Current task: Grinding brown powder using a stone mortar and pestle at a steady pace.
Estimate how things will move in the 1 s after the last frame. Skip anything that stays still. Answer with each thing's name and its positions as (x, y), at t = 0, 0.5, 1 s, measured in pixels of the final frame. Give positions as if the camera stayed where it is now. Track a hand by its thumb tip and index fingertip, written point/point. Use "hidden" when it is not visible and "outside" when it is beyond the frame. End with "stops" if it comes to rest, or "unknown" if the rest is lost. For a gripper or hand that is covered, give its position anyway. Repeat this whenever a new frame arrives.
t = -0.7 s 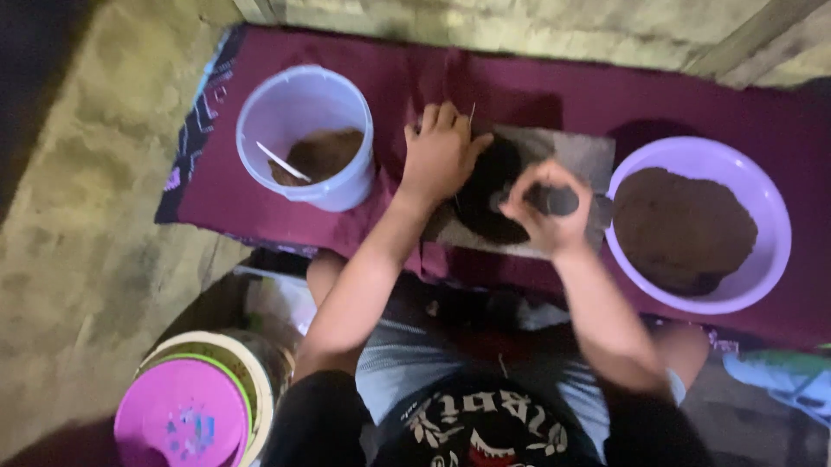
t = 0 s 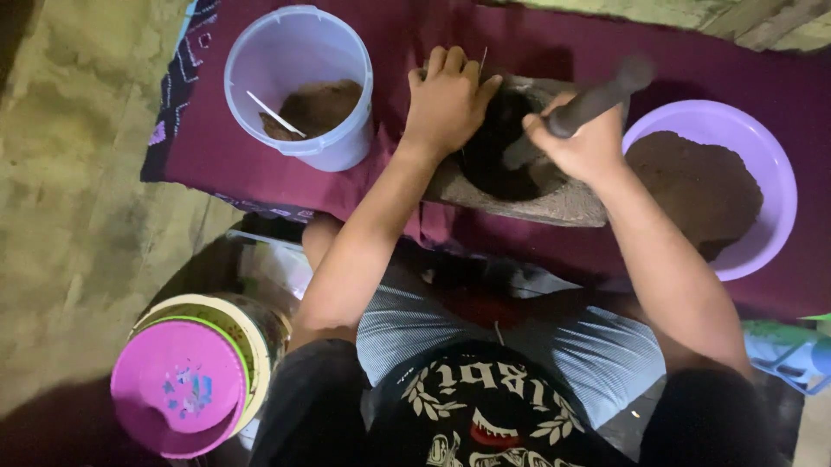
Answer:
long dark grey pestle: (578, 113) (614, 66) (587, 94)
thin metal spoon: (479, 75) (487, 92) hidden
left hand: (498, 81)/(471, 77) (496, 71)/(491, 74) (528, 116)/(537, 106)
right hand: (528, 115)/(545, 128) (594, 43)/(612, 57) (576, 57)/(600, 73)

